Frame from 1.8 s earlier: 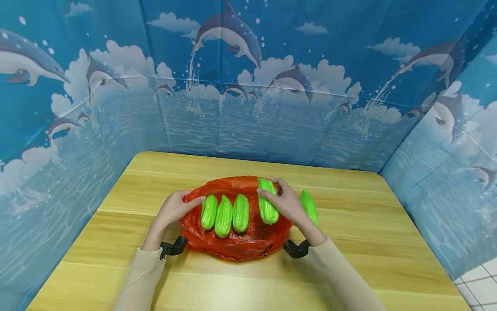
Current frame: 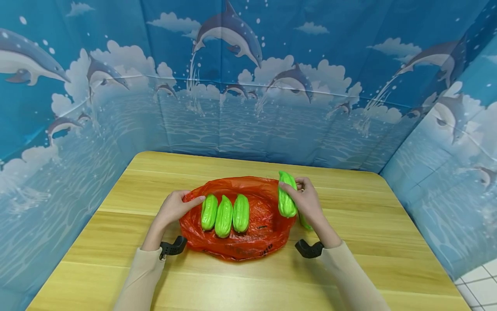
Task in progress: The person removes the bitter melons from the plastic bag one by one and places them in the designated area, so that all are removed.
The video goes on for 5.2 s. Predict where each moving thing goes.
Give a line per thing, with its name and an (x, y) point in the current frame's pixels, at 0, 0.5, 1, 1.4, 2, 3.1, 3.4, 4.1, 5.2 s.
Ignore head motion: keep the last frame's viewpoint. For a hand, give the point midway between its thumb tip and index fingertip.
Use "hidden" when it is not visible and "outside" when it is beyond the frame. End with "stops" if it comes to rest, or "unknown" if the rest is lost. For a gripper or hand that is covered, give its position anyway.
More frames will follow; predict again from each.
green bitter melon: (287, 194) (293, 193) (295, 192) (299, 193) (304, 193) (313, 194) (316, 195) (319, 195) (322, 198)
right hand: (294, 183) (301, 181) (303, 181) (307, 181) (312, 181) (321, 182) (323, 182) (327, 183) (330, 185)

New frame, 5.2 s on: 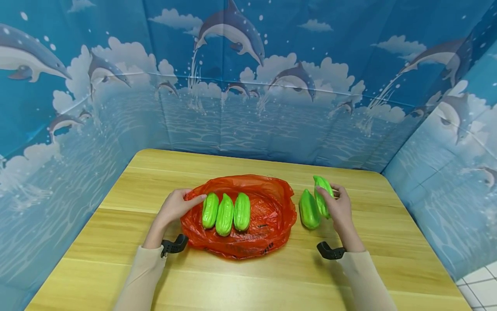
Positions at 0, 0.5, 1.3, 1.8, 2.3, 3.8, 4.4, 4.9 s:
green bitter melon: (324, 197) (324, 200) (325, 204) (325, 205) (325, 206) (325, 209) stops
right hand: (332, 185) (333, 187) (333, 191) (334, 193) (333, 194) (334, 199) stops

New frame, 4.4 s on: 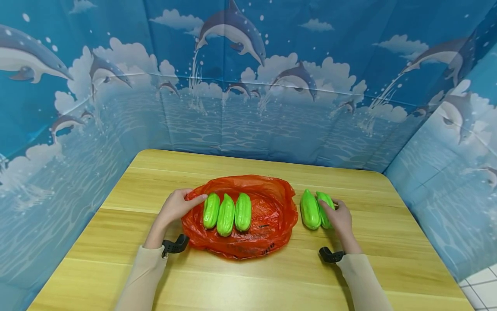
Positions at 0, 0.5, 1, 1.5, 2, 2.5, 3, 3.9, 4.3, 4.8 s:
right hand: (334, 199) (334, 200) (335, 200) (336, 196) (335, 186) (320, 179) (303, 178) (276, 184) (267, 188) (261, 189)

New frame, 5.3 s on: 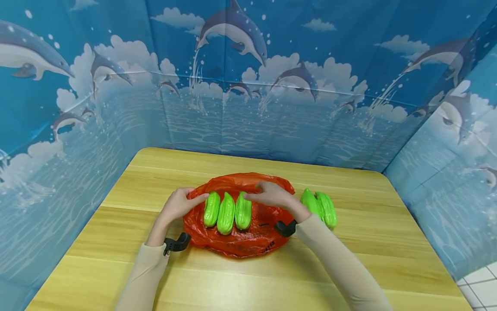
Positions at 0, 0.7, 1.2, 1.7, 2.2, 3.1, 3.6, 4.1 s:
right hand: (257, 192) (254, 199) (252, 202) (251, 202) (250, 202) (251, 203) (252, 199) (254, 197)

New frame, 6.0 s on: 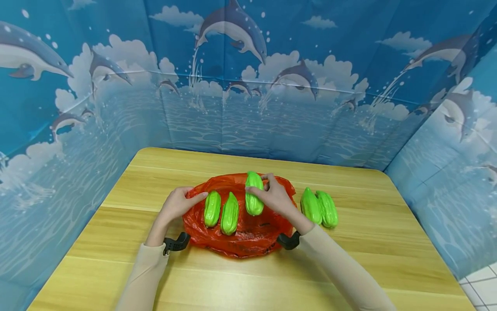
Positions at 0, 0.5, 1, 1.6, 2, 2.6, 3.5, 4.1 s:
green bitter melon: (254, 194) (259, 189) (265, 186) (273, 181) (278, 180) (289, 179) (306, 181) (315, 184)
right hand: (261, 183) (266, 178) (272, 175) (280, 170) (285, 168) (296, 168) (312, 170) (324, 172)

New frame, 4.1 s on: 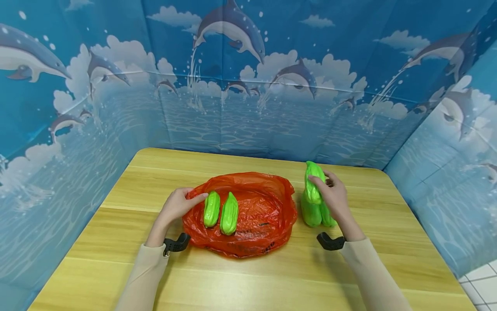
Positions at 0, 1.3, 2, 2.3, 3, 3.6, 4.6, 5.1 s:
green bitter melon: (315, 183) (330, 189) (337, 194) (340, 196) (342, 202) (344, 203) (345, 206) (346, 209)
right hand: (323, 172) (342, 178) (350, 184) (352, 187) (354, 192) (354, 193) (358, 197) (357, 200)

